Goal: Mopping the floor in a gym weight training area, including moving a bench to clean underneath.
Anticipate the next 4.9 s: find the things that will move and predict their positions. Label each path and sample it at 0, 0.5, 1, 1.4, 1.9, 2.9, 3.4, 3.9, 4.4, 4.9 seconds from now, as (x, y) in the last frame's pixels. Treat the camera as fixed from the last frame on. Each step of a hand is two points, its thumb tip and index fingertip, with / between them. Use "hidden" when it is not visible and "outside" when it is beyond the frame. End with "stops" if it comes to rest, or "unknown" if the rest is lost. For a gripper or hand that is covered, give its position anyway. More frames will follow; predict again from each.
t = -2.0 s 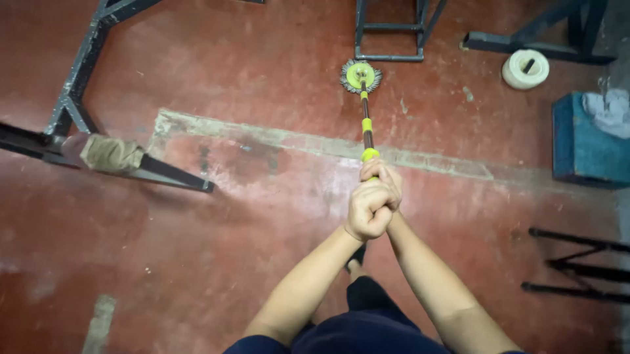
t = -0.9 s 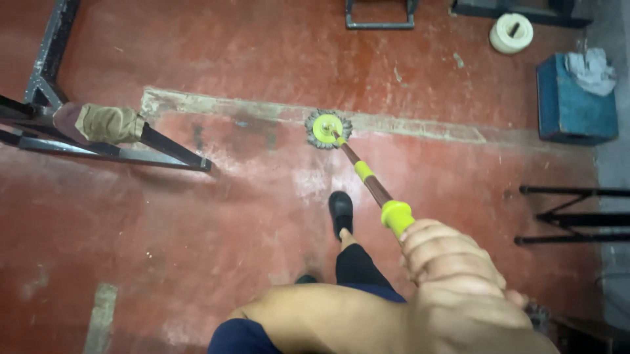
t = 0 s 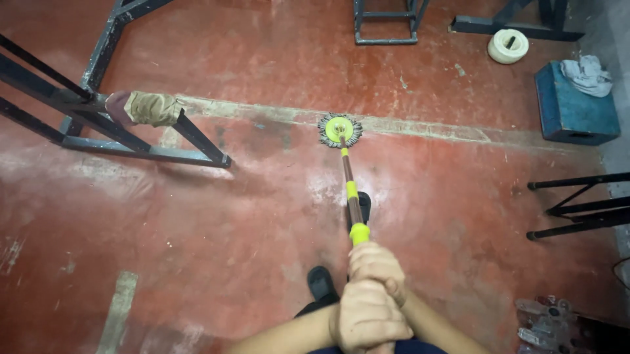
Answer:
spin mop with lime-green handle: (351, 190) (346, 206) (360, 156) (372, 76) (385, 22) (395, 8) (390, 7) (387, 5) (375, 54) (344, 151)
left hand: (395, 345)/(404, 332) outside/(398, 353) (411, 278)/(412, 267) (417, 166)/(420, 156) (431, 93)/(435, 83) (466, 69)/(464, 64) (448, 75)/(452, 66) (423, 71)/(427, 62) (402, 132)/(406, 125) (372, 256)/(378, 249)
right hand: (389, 283)/(360, 280) (377, 310)/(359, 303) (394, 236)/(376, 234) (403, 130)/(388, 145) (414, 70)/(399, 90) (439, 57)/(421, 78) (431, 54)/(414, 73) (407, 52)/(391, 72) (389, 104)/(374, 121) (363, 210)/(346, 217)

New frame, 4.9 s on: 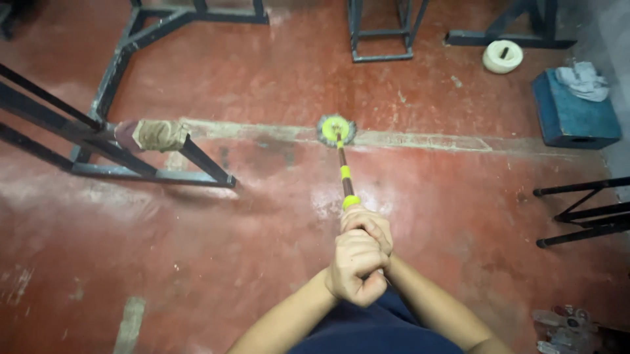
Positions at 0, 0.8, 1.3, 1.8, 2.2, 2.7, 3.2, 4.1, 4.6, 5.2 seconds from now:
spin mop with lime-green handle: (345, 172) (346, 117) (349, 36) (342, 45) (326, 111) (318, 134) (331, 56) (310, 108) (289, 153) (308, 70)
left hand: (377, 276)/(383, 268) (382, 205)/(386, 197) (370, 97)/(372, 92) (365, 104)/(366, 102) (347, 195)/(351, 191) (344, 228)/(347, 222) (354, 124)/(357, 116) (335, 186)/(337, 183) (320, 239)/(323, 233) (334, 138)/(335, 133)
right hand: (366, 229)/(350, 236) (376, 171)/(358, 184) (359, 83)/(350, 100) (353, 88)/(345, 104) (339, 163)/(329, 177) (340, 187)/(324, 202) (346, 102)/(336, 119) (322, 157)/(318, 172) (311, 193)/(303, 215) (322, 115)/(319, 132)

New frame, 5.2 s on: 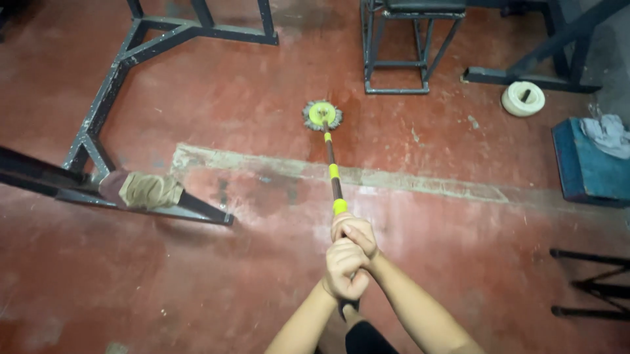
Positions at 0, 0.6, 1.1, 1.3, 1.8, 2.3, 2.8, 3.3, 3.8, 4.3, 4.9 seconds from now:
spin mop with lime-green handle: (334, 171) (328, 180) outside outside (321, 203) (324, 113) (297, 254) outside (270, 264) outside outside
left hand: (363, 272)/(364, 266) (351, 270)/(352, 270) outside outside (356, 325)/(357, 318) (343, 190)/(344, 188) outside outside outside outside outside
right hand: (347, 227)/(341, 241) (334, 233)/(331, 245) outside outside (346, 275)/(331, 278) (333, 167)/(327, 176) (317, 327)/(306, 336) outside outside outside outside

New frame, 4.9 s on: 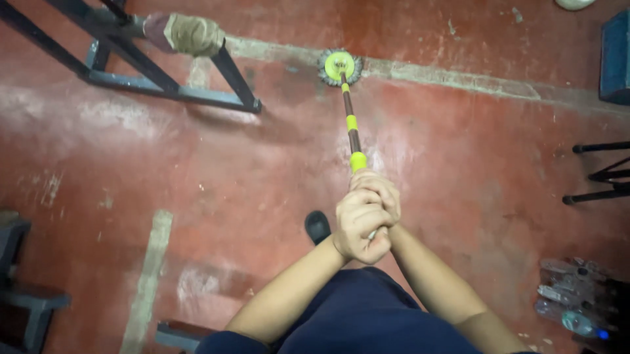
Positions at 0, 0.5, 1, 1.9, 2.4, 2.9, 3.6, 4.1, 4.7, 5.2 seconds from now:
spin mop with lime-green handle: (351, 123) (401, 280) (418, 271) outside (435, 71) (474, 75) outside outside outside outside
left hand: (384, 230)/(390, 223) outside outside (364, 64)/(367, 63) (459, 182)/(465, 179) (474, 186)/(478, 184) outside outside outside outside
right hand: (382, 204)/(363, 194) outside outside (356, 52)/(347, 64) (450, 151)/(424, 158) (465, 149)/(437, 155) outside outside outside outside

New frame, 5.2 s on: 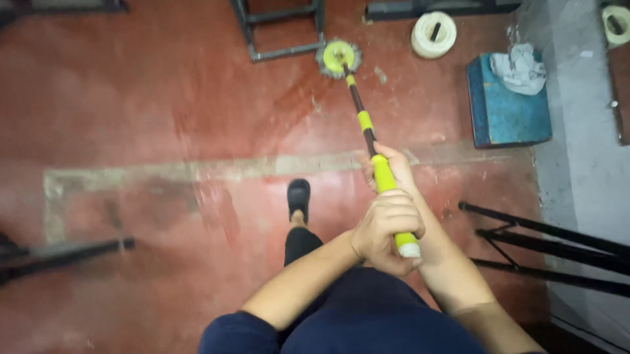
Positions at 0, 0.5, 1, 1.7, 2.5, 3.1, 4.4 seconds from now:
spin mop with lime-green handle: (365, 121) (381, 143) (367, 18) outside outside outside outside
black padded bench with metal frame: (281, 18) (281, 18) (281, 18) (281, 18) outside outside (123, 29)
left hand: (421, 260)/(415, 235) (427, 273)/(423, 268) (400, 102)/(402, 94) outside outside outside (131, 77)/(138, 83)
right hand: (377, 143)/(366, 151) (381, 175)/(382, 181) (368, 68)/(371, 73) outside outside outside (165, 47)/(172, 48)

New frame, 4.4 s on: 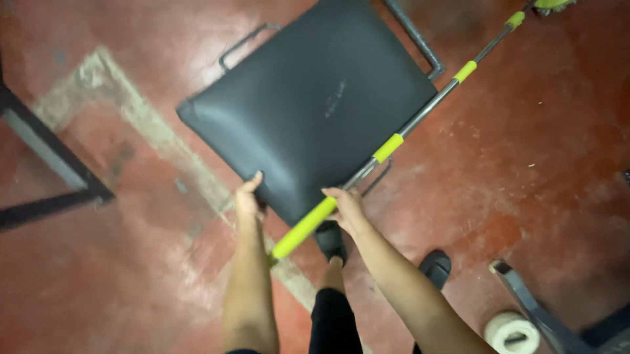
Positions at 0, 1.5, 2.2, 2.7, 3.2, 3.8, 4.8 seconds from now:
spin mop with lime-green handle: (389, 148) (418, 53) (316, 61) (280, 19) (283, 40) outside outside
black padded bench with metal frame: (315, 110) (307, 131) (190, 94) (158, 69) (134, 51) outside outside
left hand: (261, 175)/(264, 168) (304, 181)/(307, 188) (185, 140)/(180, 162) (173, 100)/(177, 141) (166, 89)/(172, 136) (132, 12)/(153, 71) outside/(70, 6)
right hand: (326, 189)/(331, 190) (368, 94)/(383, 63) (262, 93)/(278, 65) (219, 44)/(238, 16) (228, 68)/(249, 37) outside outside

